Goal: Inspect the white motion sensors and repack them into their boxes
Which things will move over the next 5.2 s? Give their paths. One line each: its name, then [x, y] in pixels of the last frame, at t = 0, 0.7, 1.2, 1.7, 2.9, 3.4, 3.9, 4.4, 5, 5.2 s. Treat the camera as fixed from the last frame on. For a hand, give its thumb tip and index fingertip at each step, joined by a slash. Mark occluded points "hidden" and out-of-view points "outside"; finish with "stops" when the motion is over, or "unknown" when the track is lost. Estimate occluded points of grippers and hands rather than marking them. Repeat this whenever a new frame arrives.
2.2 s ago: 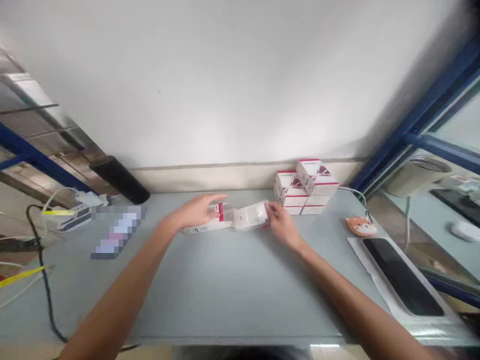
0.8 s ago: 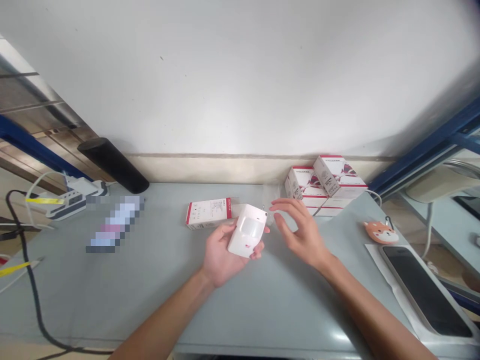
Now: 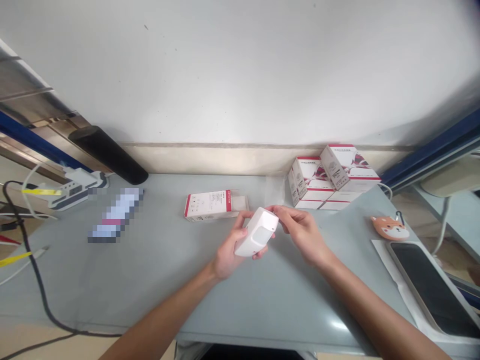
white motion sensor: [257, 232] [263, 250] [240, 240] [243, 239] [240, 243] [226, 223] [242, 243] [245, 245] [245, 247] [242, 240]
clear plastic bag: [275, 191] [275, 191] [275, 191] [275, 191] [275, 191] [275, 191] [306, 202] [286, 213] [280, 218] [262, 207]
left hand: [250, 227]/[258, 223] [254, 240]/[267, 244] [231, 227]/[251, 226] [230, 235]/[250, 232] [233, 234]/[248, 230] [215, 218]/[234, 210] [232, 238]/[250, 232] [237, 239]/[256, 231] [241, 241]/[260, 230] [236, 231]/[254, 225]
right hand: [275, 208]/[266, 224] [391, 165]/[375, 168] [380, 167]/[378, 188] [392, 169]/[384, 195] [267, 225]/[276, 240] [276, 214]/[270, 204] [330, 185]/[321, 191] [307, 194]/[296, 202] [304, 192]/[285, 204] [291, 203]/[263, 201]

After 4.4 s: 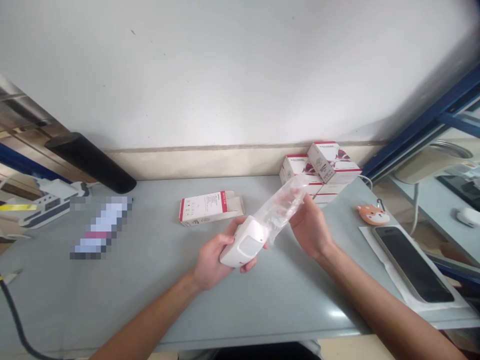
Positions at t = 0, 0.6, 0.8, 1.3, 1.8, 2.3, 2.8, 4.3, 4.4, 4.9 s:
white motion sensor: [245, 242] [245, 244] [241, 238] [257, 227] [251, 220] [252, 221] [256, 223] [242, 216] [247, 215] [248, 215]
clear plastic bag: [281, 208] [276, 212] [258, 203] [259, 200] [252, 206] [253, 216] [257, 218] [244, 216] [248, 214] [250, 215]
left hand: [236, 237]/[254, 227] [240, 238]/[258, 227] [235, 229]/[251, 222] [246, 229]/[251, 215] [243, 229]/[246, 208] [251, 236]/[248, 212] [253, 234]/[253, 225] [242, 231]/[210, 191] [242, 232]/[227, 198] [237, 220]/[227, 197]
right hand: [299, 188]/[289, 197] [297, 186]/[279, 198] [285, 196]/[259, 198] [263, 219]/[261, 215] [257, 234]/[252, 219] [256, 236]/[255, 224] [257, 242]/[260, 226] [266, 215]/[273, 219] [272, 217]/[277, 216] [271, 211]/[276, 220]

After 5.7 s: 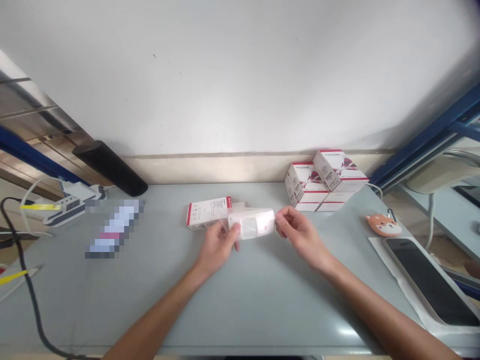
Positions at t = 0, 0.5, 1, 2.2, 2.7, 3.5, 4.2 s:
white motion sensor: [252, 224] [247, 238] [271, 200] [251, 206] [260, 206] [264, 225] [264, 232]
clear plastic bag: [253, 223] [248, 234] [271, 196] [248, 197] [262, 197] [263, 219] [264, 230]
red and white sensor box: [209, 212] [209, 212] [229, 220] [250, 231] [251, 227] [252, 232] [262, 233]
left hand: [240, 223]/[238, 237] [242, 207]/[244, 223] [249, 235]/[250, 215] [263, 241]/[242, 211] [254, 236]/[256, 221] [260, 242]/[263, 234] [266, 251]/[258, 214]
right hand: [278, 214]/[282, 227] [252, 273]/[255, 229] [274, 223]/[286, 206] [266, 257]/[254, 229] [270, 251]/[255, 235] [286, 242]/[272, 228] [289, 225]/[289, 199]

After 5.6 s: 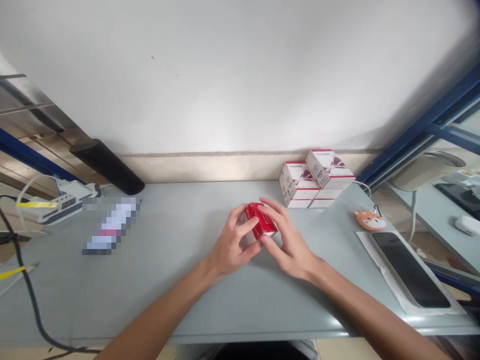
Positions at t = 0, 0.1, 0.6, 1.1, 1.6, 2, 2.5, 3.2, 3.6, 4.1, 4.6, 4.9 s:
red and white sensor box: [259, 221] [260, 221] [257, 222] [245, 227] [219, 200] [194, 197] [198, 191] stops
red and white sensor box: [298, 177] [298, 177] [298, 177] [298, 177] [298, 177] [298, 177] [296, 174] [255, 204] [255, 216] [256, 221] [259, 225] [259, 227]
left hand: [261, 242]/[259, 221] [260, 242]/[258, 220] [258, 245]/[258, 223] [237, 217]/[237, 206] [206, 198]/[208, 190] [179, 203]/[182, 190] [243, 208]/[242, 199] [236, 194]/[247, 195] [256, 226]/[246, 194] [252, 230]/[267, 210] [259, 243]/[287, 242] [261, 241]/[286, 235]
right hand: [263, 239]/[258, 209] [263, 240]/[256, 217] [267, 239]/[252, 223] [253, 249]/[259, 203] [219, 223]/[210, 212] [188, 197]/[190, 188] [292, 197]/[285, 182] [268, 220]/[255, 212] [264, 231]/[268, 203] [264, 241]/[260, 211] [289, 209]/[279, 201] [283, 198]/[270, 201]

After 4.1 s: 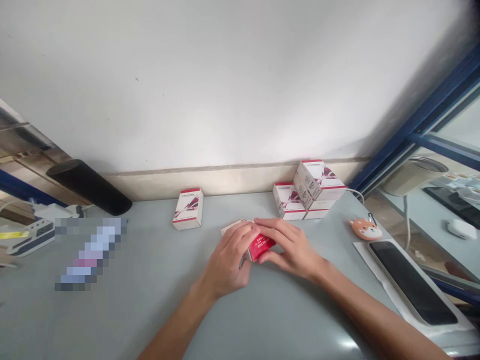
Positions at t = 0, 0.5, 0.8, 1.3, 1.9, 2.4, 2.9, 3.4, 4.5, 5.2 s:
red and white sensor box: [249, 240] [253, 244] [254, 246] [251, 239] [246, 228] [248, 229] [248, 227] [255, 231] [245, 225] [255, 234]
white motion sensor: hidden hidden hidden [255, 238] [250, 230] [251, 231] [250, 228] hidden [247, 225] [255, 231]
clear plastic bag: hidden hidden hidden [258, 236] [253, 228] [253, 229] [253, 227] hidden [250, 224] [257, 229]
left hand: [246, 251]/[260, 230] [254, 264]/[283, 263] [256, 262]/[281, 255] [256, 250]/[252, 252] [252, 241]/[242, 240] [251, 238]/[244, 241] [250, 237]/[244, 240] [251, 243]/[258, 244] [249, 237]/[242, 241] [252, 247]/[260, 247]
right hand: [258, 263]/[253, 229] [283, 226]/[272, 218] [277, 214]/[263, 216] [278, 227]/[271, 221] [269, 232]/[259, 220] [279, 220]/[276, 224] [295, 205]/[292, 203] [265, 242]/[261, 235] [299, 206]/[294, 198] [267, 231]/[264, 226]

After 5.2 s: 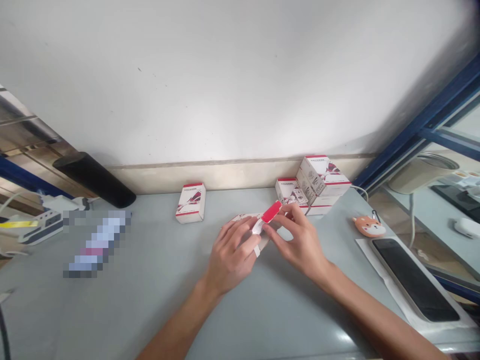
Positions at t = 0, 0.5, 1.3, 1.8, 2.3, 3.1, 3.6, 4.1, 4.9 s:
red and white sensor box: [256, 228] [260, 223] [227, 215] [234, 213] stops
white motion sensor: [256, 225] [261, 229] [302, 218] [275, 237] [268, 262] [250, 245] [260, 247] [257, 263] [241, 260]
clear plastic bag: [258, 224] [264, 229] [304, 218] [279, 235] [273, 224] [246, 182] stops
left hand: [253, 240]/[261, 240] [260, 240]/[255, 215] [230, 200]/[223, 181] [274, 255]/[260, 224] [260, 243]/[280, 253] [240, 233]/[259, 230] [249, 243]/[261, 222] [246, 249]/[266, 243] [230, 250]/[253, 242]
right hand: [268, 224]/[266, 220] [278, 218]/[277, 222] [326, 200]/[316, 203] [292, 208]/[288, 215] [292, 188]/[291, 194] [278, 194]/[278, 186] [272, 214]/[265, 223] [348, 177]/[333, 185] [366, 172]/[370, 199]

